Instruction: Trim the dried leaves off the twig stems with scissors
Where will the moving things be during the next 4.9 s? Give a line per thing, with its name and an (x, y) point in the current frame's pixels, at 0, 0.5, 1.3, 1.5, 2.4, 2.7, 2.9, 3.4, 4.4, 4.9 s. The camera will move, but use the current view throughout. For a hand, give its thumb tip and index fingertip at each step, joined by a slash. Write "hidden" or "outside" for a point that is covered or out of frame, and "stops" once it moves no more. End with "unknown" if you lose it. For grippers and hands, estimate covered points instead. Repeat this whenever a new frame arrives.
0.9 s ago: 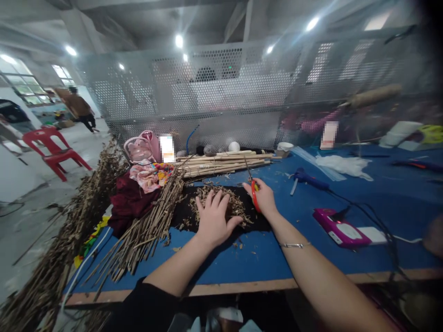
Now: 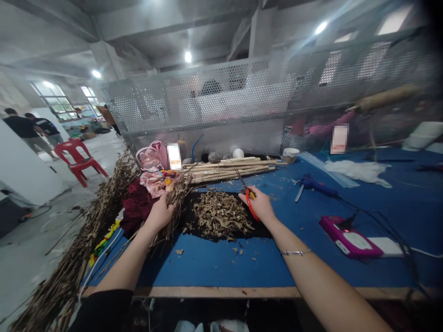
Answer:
bundle of dried twigs: (165, 217) (164, 216) (161, 217) (161, 218) (165, 218) (165, 217) (162, 217) (158, 223) (163, 218) (162, 221)
left hand: (171, 205)/(171, 195) (183, 197)/(174, 197) (174, 177)/(172, 179) (173, 182)/(172, 183) (172, 200)/(172, 196) (177, 197)/(176, 200) (177, 194)/(176, 192) (168, 212)/(166, 205) (168, 170)/(170, 173) (155, 175)/(160, 184)

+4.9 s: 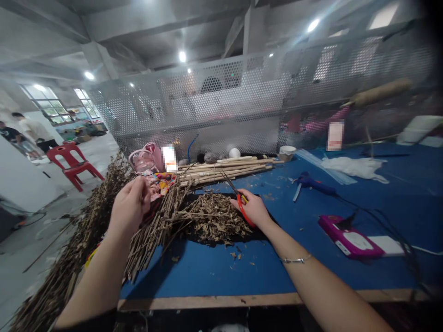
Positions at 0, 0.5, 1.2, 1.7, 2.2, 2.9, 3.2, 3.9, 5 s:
left hand: (145, 180)/(150, 189) (122, 305)/(129, 292) (178, 201)/(181, 198) (170, 208)/(172, 198) (166, 200)/(166, 206) (174, 204)/(173, 198) (181, 213)/(180, 211) (163, 210)/(160, 212) (164, 210)/(163, 217)

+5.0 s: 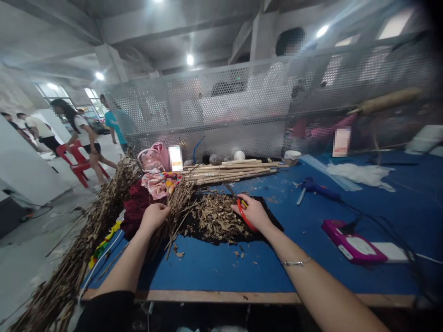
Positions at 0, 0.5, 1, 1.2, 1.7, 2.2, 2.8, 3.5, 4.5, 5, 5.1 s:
red and yellow scissors: (239, 203) (239, 204) (239, 204) (239, 203) (239, 203) (243, 203) (244, 203) (241, 204) (246, 203) (252, 197) (248, 201)
dried leafy twig: hidden hidden hidden hidden (170, 195) (222, 200) (222, 201) (223, 204) (228, 208) (202, 192) (201, 194)
left hand: (171, 207)/(169, 214) (171, 197)/(167, 195) (156, 194)/(158, 189) (155, 196)/(158, 189) (173, 192)/(174, 192) (214, 182)/(222, 187) (215, 192)/(216, 192) (221, 199)/(221, 210) (228, 206)/(231, 214) (206, 190)/(203, 187) (200, 187)/(201, 186)

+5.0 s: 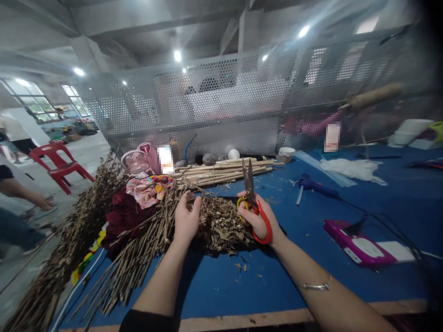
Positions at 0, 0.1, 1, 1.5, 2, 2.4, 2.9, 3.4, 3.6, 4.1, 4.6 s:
red and yellow scissors: (253, 203) (248, 207) (249, 207) (260, 196) (250, 205) (240, 209) (242, 222) stops
dried leafy twig: (195, 199) (195, 201) (202, 199) (205, 198) (204, 201) (212, 217) (231, 237) stops
left hand: (200, 197)/(196, 193) (194, 194)/(194, 191) (202, 199)/(197, 192) (207, 204)/(200, 196) (205, 200)/(190, 191) (212, 204)/(215, 206) (236, 225)/(238, 234) (234, 223)/(235, 232) (232, 223)/(234, 231) (234, 225)/(235, 234) (231, 219)/(232, 230)
right hand: (239, 208)/(239, 197) (235, 213)/(233, 202) (237, 212)/(234, 202) (249, 205)/(248, 192) (240, 216)/(235, 202) (231, 219)/(229, 207) (228, 227)/(226, 210) (232, 226)/(235, 221) (233, 229)/(231, 214) (231, 230)/(239, 229) (233, 233)/(231, 215)

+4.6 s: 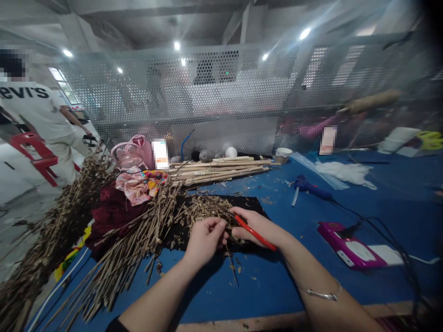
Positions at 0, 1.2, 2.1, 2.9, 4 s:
red and yellow scissors: (242, 222) (232, 222) stops
dried leafy twig: (225, 240) (222, 237) (220, 234) (216, 233) (215, 226)
left hand: (228, 220)/(228, 231) (223, 218)/(225, 221) (219, 215)/(221, 224) (217, 215)/(218, 226) (214, 213)/(216, 217)
right hand: (229, 234)/(228, 215) (218, 234)/(220, 212) (216, 235)/(219, 219) (218, 238)/(219, 216) (220, 237)/(220, 212)

